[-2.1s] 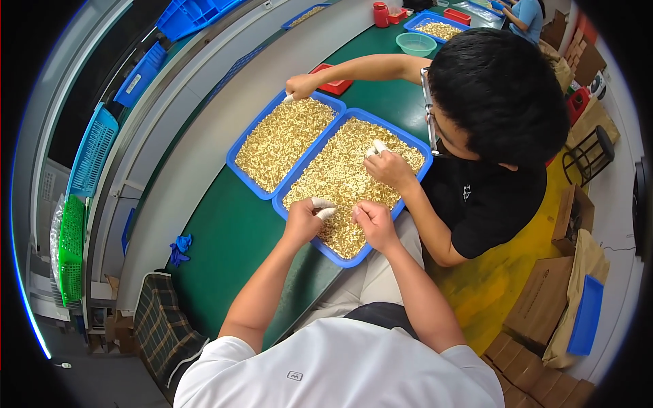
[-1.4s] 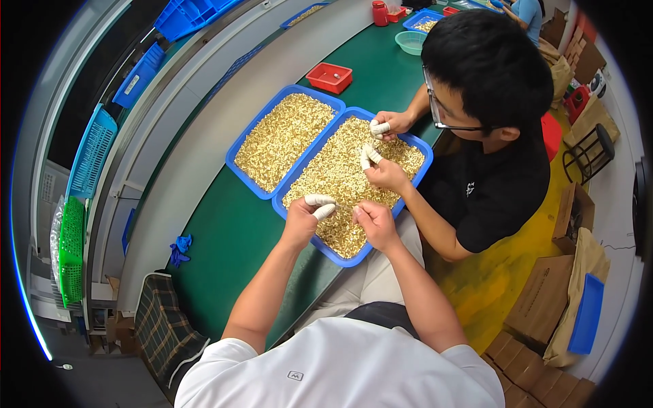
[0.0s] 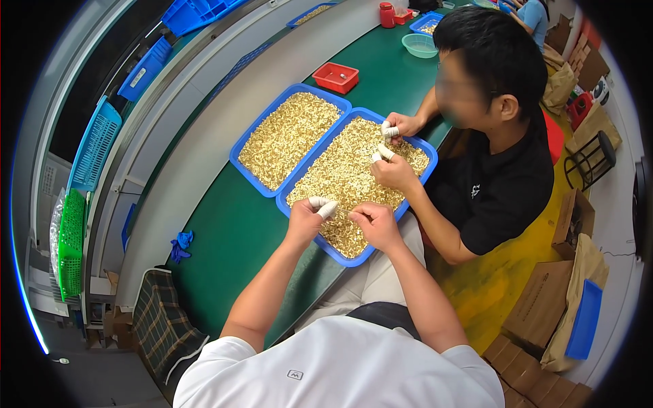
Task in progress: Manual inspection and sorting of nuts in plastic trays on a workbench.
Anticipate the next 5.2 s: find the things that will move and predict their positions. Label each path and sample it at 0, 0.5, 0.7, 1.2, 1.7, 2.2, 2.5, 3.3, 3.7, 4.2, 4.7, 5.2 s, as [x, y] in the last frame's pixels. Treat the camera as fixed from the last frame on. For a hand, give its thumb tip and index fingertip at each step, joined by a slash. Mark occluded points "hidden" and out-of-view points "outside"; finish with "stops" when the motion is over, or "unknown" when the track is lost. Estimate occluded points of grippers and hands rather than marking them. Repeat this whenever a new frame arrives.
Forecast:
left hand: [335, 203]/[335, 206] [338, 208]/[337, 207] [339, 208]/[337, 209] [342, 202]/[337, 209] [334, 203]/[336, 200] [333, 208]/[333, 203] [337, 212]/[334, 214] [343, 214]/[337, 220] [334, 213]/[334, 218] [333, 214]/[333, 213] [338, 216]/[334, 214] [339, 213]/[337, 211]

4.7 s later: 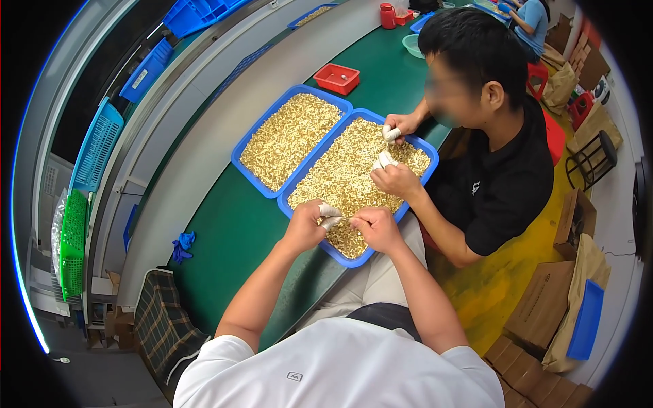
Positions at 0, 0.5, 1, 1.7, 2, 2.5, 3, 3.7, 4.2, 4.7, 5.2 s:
thin metal pin for threading brass nuts: [346, 219] [347, 214] [348, 214] [354, 213] [357, 210] [356, 210] [351, 210] [358, 210] [354, 208] [352, 212] [350, 213]
left hand: [339, 217]/[336, 215] [340, 214]/[339, 212] [344, 219]/[343, 215] [344, 213]/[345, 204] [341, 227]/[341, 215] [337, 207]/[338, 201] [338, 210]/[339, 204] [345, 225]/[342, 216] [337, 207]/[336, 201] [344, 209]/[343, 203] [340, 207]/[340, 211]
right hand: [353, 220]/[356, 224] [355, 215]/[356, 221] [354, 215]/[356, 221] [357, 211]/[359, 222] [362, 206]/[361, 217] [362, 207]/[362, 218] [359, 208]/[361, 219] [362, 206]/[362, 217] [361, 207]/[362, 217] [358, 209]/[361, 220] [356, 210]/[360, 220]

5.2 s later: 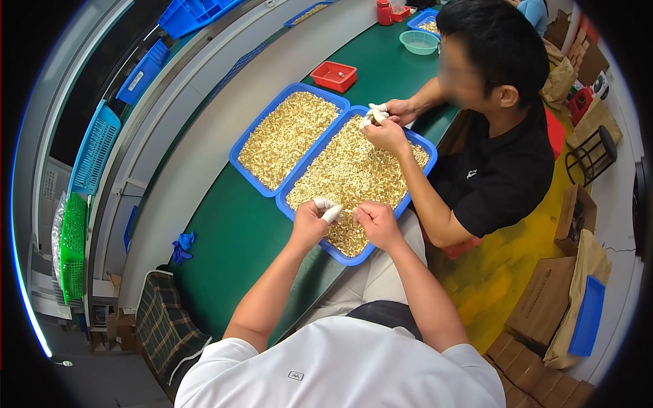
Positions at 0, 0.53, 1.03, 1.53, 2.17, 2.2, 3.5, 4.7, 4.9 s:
left hand: [338, 205]/[339, 210] [342, 200]/[341, 213] [346, 223]/[342, 211] [338, 211]/[337, 206] [335, 203]/[338, 200] [335, 203]/[338, 200] [345, 214]/[342, 213] stops

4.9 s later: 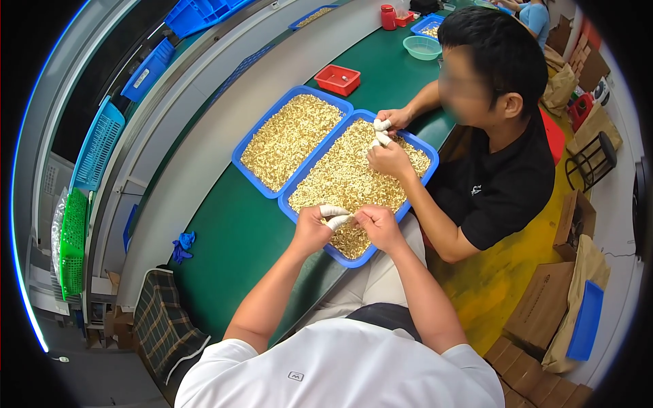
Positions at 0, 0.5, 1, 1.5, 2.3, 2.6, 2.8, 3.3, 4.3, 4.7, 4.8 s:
left hand: [345, 217]/[346, 212] [344, 217]/[344, 214] [345, 217]/[345, 214] [347, 216]/[346, 213] [351, 219]/[349, 211] [304, 175]/[299, 164] [307, 188]/[294, 169] [349, 218]/[341, 202] [361, 227]/[358, 212] [361, 236]/[361, 222] [363, 233]/[361, 219]
right hand: [356, 214]/[355, 219] [355, 218]/[355, 218] [355, 215]/[357, 218] [355, 215]/[358, 217] [356, 214]/[357, 217] [360, 208]/[361, 213] [361, 204]/[362, 207] [365, 198]/[365, 208] [377, 210]/[376, 216] [375, 222]/[372, 224] [377, 219]/[376, 220]

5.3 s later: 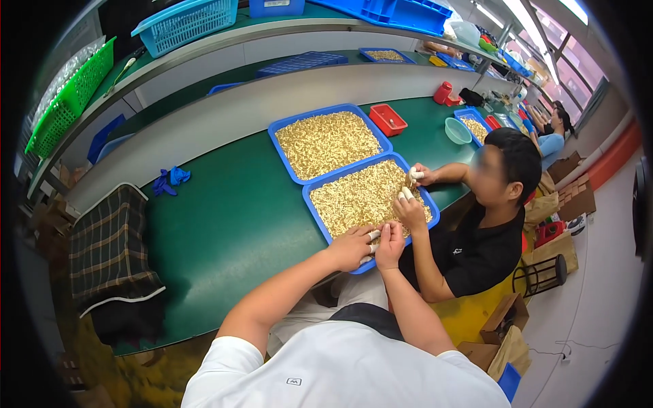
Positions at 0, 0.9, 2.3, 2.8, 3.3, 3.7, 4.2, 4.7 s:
left hand: [370, 256]/[377, 246] [349, 227]/[350, 222] [354, 226]/[352, 225] [346, 235]/[346, 226] [348, 215]/[348, 212] [352, 220]/[353, 216] [349, 221]/[347, 217] [341, 208]/[340, 203]
right hand: [387, 223]/[384, 224] [362, 224]/[365, 223] [362, 230]/[363, 232] [369, 225]/[364, 228] [366, 224]/[362, 227] [364, 227]/[361, 231] [361, 226]/[359, 229] [362, 218]/[356, 225]

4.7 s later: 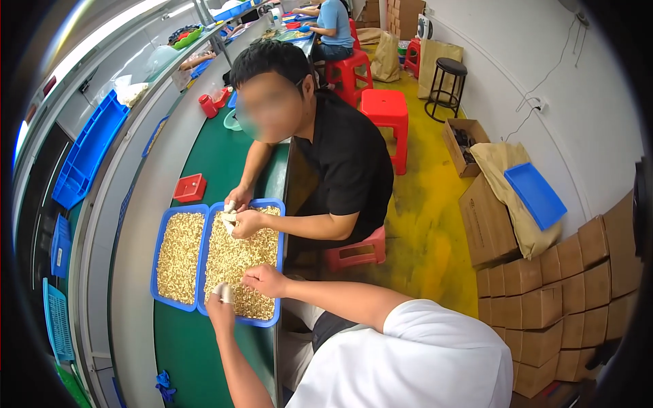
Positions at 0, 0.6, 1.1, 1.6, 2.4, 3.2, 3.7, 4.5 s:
left hand: [230, 288]/[228, 284] [229, 291]/[224, 287] [234, 290]/[230, 287] [231, 286]/[233, 284] [233, 291]/[230, 289] [238, 288]/[241, 292] [247, 286]/[246, 283] [246, 286]/[245, 282]

